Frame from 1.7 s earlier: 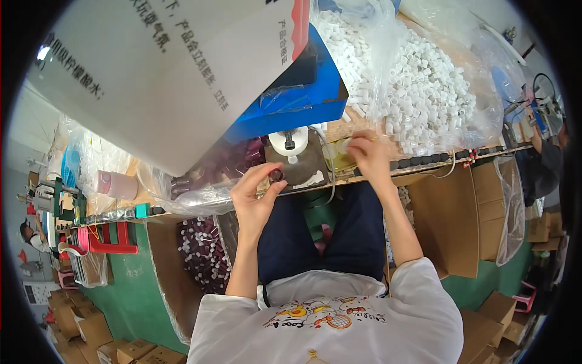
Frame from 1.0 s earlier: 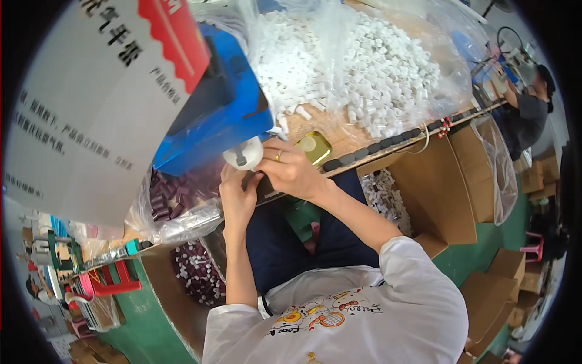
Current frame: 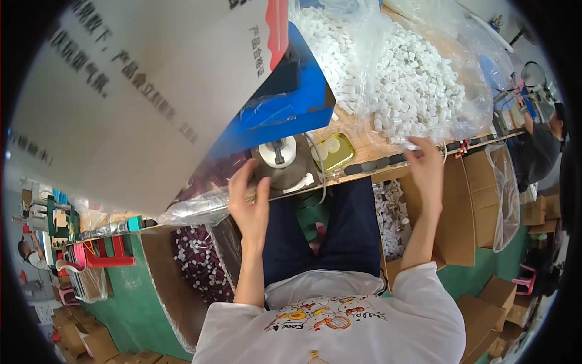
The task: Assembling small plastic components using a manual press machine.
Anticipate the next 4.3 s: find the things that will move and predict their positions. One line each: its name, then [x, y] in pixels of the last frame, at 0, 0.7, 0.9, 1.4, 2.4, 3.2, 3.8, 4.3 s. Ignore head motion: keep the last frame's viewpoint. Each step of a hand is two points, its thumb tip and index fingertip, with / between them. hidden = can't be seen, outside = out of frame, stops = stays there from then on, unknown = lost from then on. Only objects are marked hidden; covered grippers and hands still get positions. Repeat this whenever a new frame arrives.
small white plastic insert: hidden [288, 160] [278, 164] [273, 162] hidden hidden hidden hidden
left hand: [267, 179]/[252, 162] [222, 192]/[207, 179] [226, 173]/[218, 161] [255, 162]/[245, 145] [288, 163]/[272, 168] [286, 166]/[272, 159] [288, 168]/[276, 157] [191, 189]/[199, 171]
right hand: [407, 151]/[410, 140] [288, 163]/[285, 154] [277, 166]/[273, 157] [281, 166]/[278, 156] [295, 157]/[292, 146] [322, 127]/[313, 117] [316, 126]/[312, 122] [281, 155]/[280, 150]

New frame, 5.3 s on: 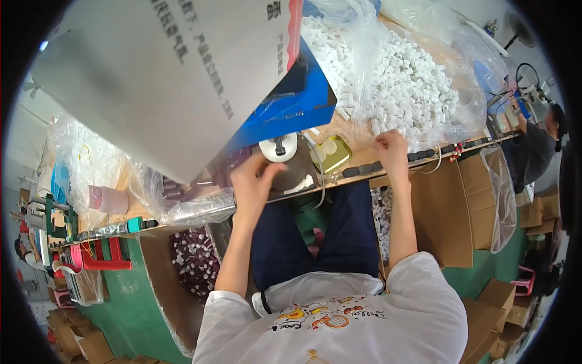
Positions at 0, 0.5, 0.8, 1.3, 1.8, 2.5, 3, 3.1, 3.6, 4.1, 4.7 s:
purple plastic tube: [262, 169] [276, 172] [274, 174] hidden hidden hidden hidden hidden hidden hidden hidden
purple plastic tube: hidden hidden hidden hidden hidden [260, 164] [272, 170] [274, 171] [274, 175] [273, 174] hidden
left hand: [277, 161]/[271, 152] [289, 168]/[282, 158] [287, 169]/[280, 159] [297, 179]/[274, 153] [233, 218]/[220, 198] [274, 164]/[266, 152] [291, 168]/[284, 156] [291, 168]/[284, 157] [285, 171]/[279, 158] [286, 166]/[279, 157] [289, 175]/[270, 154]
right hand: [379, 141]/[381, 140] [298, 158]/[293, 151] [294, 166]/[284, 159] [318, 127]/[319, 116] [295, 158]/[292, 145] [378, 128]/[378, 122] [403, 143]/[404, 134] [405, 137]/[406, 130] [319, 152]/[317, 145] [312, 140]/[309, 128] [320, 125]/[319, 119]

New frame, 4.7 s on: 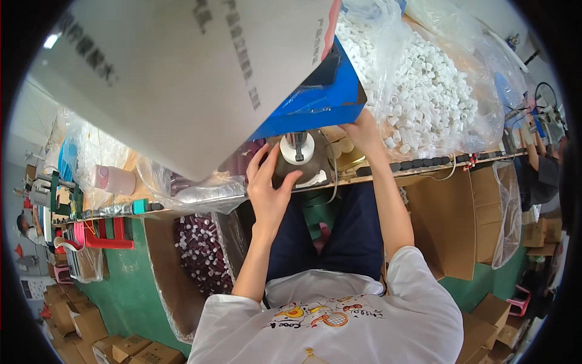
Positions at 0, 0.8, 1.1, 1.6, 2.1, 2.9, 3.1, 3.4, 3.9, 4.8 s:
left hand: [298, 169]/[280, 146] [200, 188]/[187, 179] [224, 156]/[218, 143] [295, 161]/[289, 149] [295, 161]/[290, 152] [299, 160]/[288, 156] [300, 171]/[286, 152] [299, 167]/[288, 150] [198, 216]/[187, 204] [297, 161]/[290, 150]
right hand: [334, 121]/[333, 115] [296, 157]/[294, 148] [303, 151]/[301, 144] [379, 141]/[379, 138] [305, 151]/[298, 142] [318, 116]/[318, 112] [314, 112]/[318, 112] [322, 111]/[324, 109] [296, 157]/[296, 147] [362, 143]/[361, 132]

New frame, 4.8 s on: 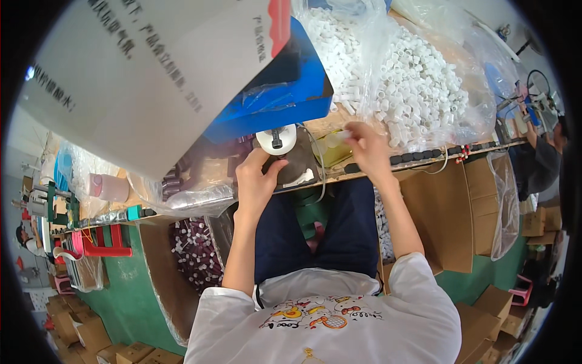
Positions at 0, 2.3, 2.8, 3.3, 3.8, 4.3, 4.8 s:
purple plastic tube: hidden hidden hidden hidden [257, 156] [269, 167] [275, 168]
left hand: [285, 161]/[277, 150] [281, 160]/[271, 148] [231, 183]/[221, 177] [237, 178]/[226, 159] [276, 161]/[266, 148] [284, 163]/[277, 154] [286, 165]/[281, 153]
right hand: [350, 140]/[349, 129] [293, 142]/[291, 132] [282, 159]/[281, 153] [322, 140]/[325, 134] [387, 145]/[385, 135] [317, 141]/[315, 132] [294, 157]/[284, 147]

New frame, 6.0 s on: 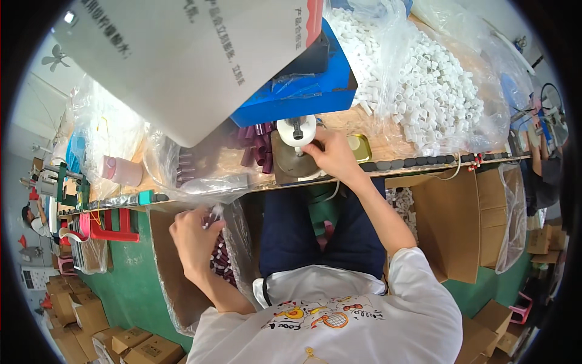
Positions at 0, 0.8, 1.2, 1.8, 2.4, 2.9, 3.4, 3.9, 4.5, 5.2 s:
purple plastic tube: hidden [284, 155] [288, 161] [290, 164] [282, 169] [274, 173] hidden hidden hidden hidden
white plastic cap: hidden hidden [348, 144] hidden hidden [281, 165] hidden hidden hidden hidden
small white plastic insert: hidden hidden hidden hidden hidden [324, 136] [295, 152] hidden hidden hidden
left hand: [225, 218]/[217, 206] [297, 154]/[292, 143] [300, 156]/[293, 148] [299, 156]/[292, 151] [308, 172]/[289, 139] [273, 194]/[265, 183] [254, 164]/[247, 150] [273, 148]/[259, 132] [296, 159]/[291, 148] [300, 154]/[294, 150]
right hand: [305, 146]/[300, 136] [403, 115]/[399, 103] [351, 141]/[348, 132] [309, 155]/[296, 145] [365, 110]/[365, 105] [325, 135]/[324, 127] [303, 152]/[300, 150] [301, 154]/[295, 143] [404, 119]/[405, 110] [308, 141]/[305, 132]

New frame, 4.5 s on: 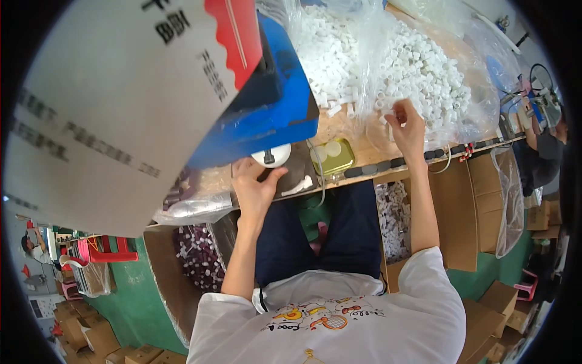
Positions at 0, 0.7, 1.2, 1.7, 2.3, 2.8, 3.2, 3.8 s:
purple plastic tube: [264, 174] [274, 172] [267, 176] [266, 174] [267, 173] [269, 170] [270, 173] [282, 184]
white plastic cap: hidden hidden hidden hidden [338, 130] [308, 143] [299, 155] [287, 174]
left hand: [281, 170]/[274, 160] [284, 165]/[278, 162] [284, 174]/[268, 155] [282, 168]/[274, 160] [284, 168]/[274, 159] [285, 169]/[275, 158] [286, 171]/[271, 155] [278, 201]/[268, 185]
right hand: [392, 117]/[392, 108] [291, 152]/[286, 145] [308, 141]/[305, 127] [386, 168]/[392, 152] [348, 132]/[348, 126] [319, 145]/[314, 138] [294, 151]/[285, 143] [314, 138]/[308, 126]

